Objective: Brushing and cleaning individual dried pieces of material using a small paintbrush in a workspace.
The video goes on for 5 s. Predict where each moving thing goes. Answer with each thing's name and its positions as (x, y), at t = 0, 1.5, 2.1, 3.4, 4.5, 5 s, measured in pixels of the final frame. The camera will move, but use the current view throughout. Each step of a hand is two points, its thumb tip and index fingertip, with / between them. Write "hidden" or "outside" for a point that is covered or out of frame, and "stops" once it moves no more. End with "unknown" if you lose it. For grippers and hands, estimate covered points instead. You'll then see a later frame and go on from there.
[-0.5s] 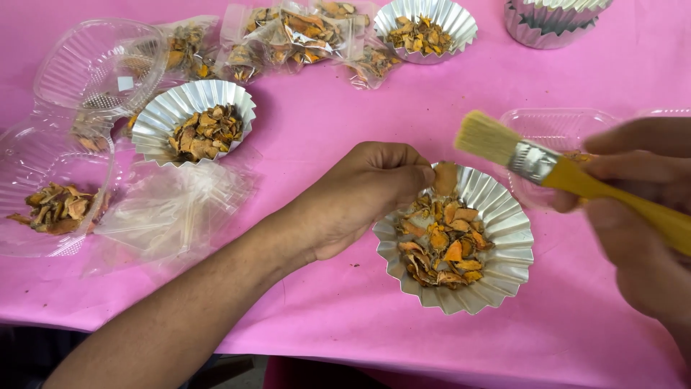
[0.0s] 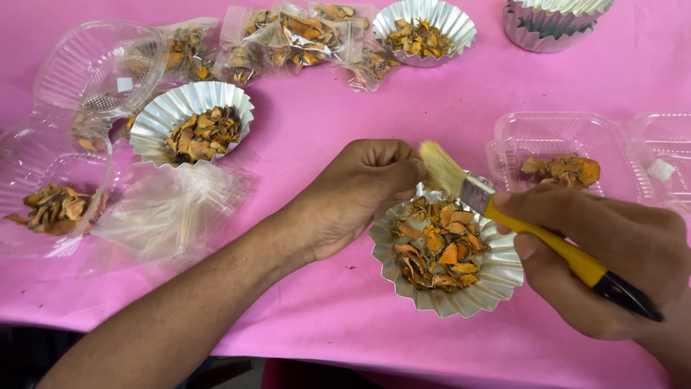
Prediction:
yellow-handled paintbrush: (505, 212) (502, 232) (554, 184) (569, 181) (514, 213) (536, 184)
round dried turmeric slice: hidden (433, 164) (434, 165) (462, 203) (433, 159) (437, 162)
left hand: (430, 165)/(415, 186) (419, 163)/(410, 179) (418, 161)/(401, 179) (443, 184)/(444, 203) (423, 149)/(414, 175) (423, 149)/(426, 171)
right hand: (536, 235)/(513, 202) (538, 247)/(512, 218) (576, 217)/(545, 189) (489, 218)/(488, 213) (575, 194)/(518, 199) (629, 215)/(542, 188)

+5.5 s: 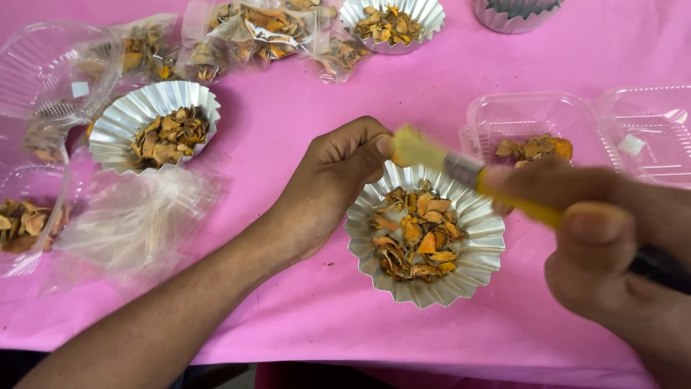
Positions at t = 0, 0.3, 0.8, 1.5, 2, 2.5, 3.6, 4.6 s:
yellow-handled paintbrush: (491, 182) (494, 179) (510, 182) (483, 224) (547, 93) (603, 66) (492, 192) (489, 187)
round dried turmeric slice: (399, 155) (411, 139) (403, 150) (403, 151) (422, 163) (543, 124) (508, 131) (508, 131)
small dried turmeric piece: hidden hidden hidden hidden hidden (420, 204) (391, 158) (386, 158)
left hand: (392, 140)/(394, 166) (390, 141)/(393, 170) (389, 138)/(391, 169) (388, 137)/(387, 168) (405, 152)/(394, 183) (415, 209)/(415, 221) (384, 145)/(381, 161) (378, 145)/(377, 170)
right hand: (546, 218)/(485, 198) (558, 195)/(490, 177) (552, 221)/(501, 182) (544, 244)/(485, 203) (549, 162)/(539, 158) (532, 118)/(548, 122) (536, 175)/(510, 193) (534, 205)/(496, 195)

